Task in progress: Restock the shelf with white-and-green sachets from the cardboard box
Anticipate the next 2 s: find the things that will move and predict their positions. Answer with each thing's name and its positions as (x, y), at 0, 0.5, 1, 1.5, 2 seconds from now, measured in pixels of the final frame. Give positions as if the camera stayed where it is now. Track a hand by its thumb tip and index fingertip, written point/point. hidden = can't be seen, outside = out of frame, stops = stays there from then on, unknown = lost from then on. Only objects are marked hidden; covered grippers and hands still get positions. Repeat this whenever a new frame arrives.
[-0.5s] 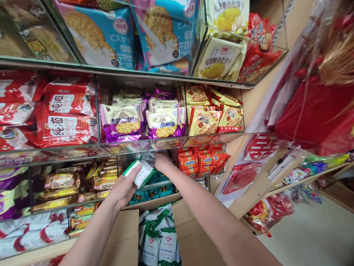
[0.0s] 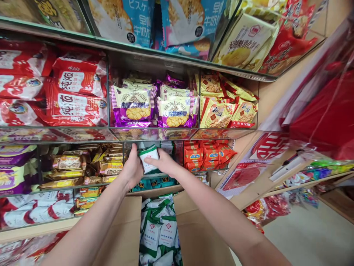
stack of white-and-green sachets: (149, 159) (160, 151) (155, 152) (143, 151) (141, 153)
left hand: (137, 145)/(154, 149) (156, 145)/(154, 144) (147, 143)/(154, 147) (148, 167)/(147, 156) (147, 171)/(149, 172)
right hand: (145, 158)/(146, 152) (157, 148)/(164, 140) (154, 147)/(158, 141) (144, 160)/(147, 148) (138, 156)/(142, 149)

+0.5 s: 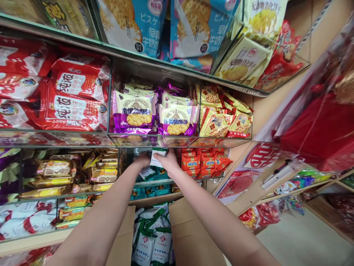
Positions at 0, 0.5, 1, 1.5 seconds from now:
stack of white-and-green sachets: (157, 157) (153, 159) (140, 157) (137, 158)
left hand: (154, 151)/(151, 150) (145, 149)/(151, 153) (145, 174)/(144, 163) (143, 179)/(145, 180)
right hand: (154, 154)/(162, 147) (152, 154)/(157, 147) (140, 167)/(144, 154) (134, 162)/(138, 155)

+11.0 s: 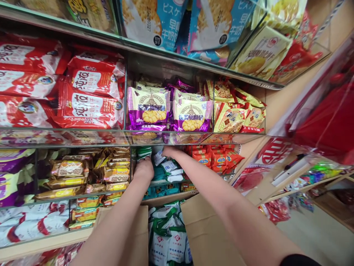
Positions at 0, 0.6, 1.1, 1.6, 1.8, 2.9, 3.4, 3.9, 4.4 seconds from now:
white-and-green sachet: (162, 157) (158, 155) (154, 164) (155, 158) (154, 161) (143, 151) hidden hidden hidden
white-and-green sachet: hidden hidden hidden hidden hidden hidden (168, 167) (165, 167) (161, 167)
left hand: (152, 166)/(149, 162) (153, 163)/(148, 161) (152, 164)/(148, 160) (150, 162)/(147, 158) (150, 161)/(146, 158) (153, 173)/(149, 171) (152, 171)/(148, 167) stops

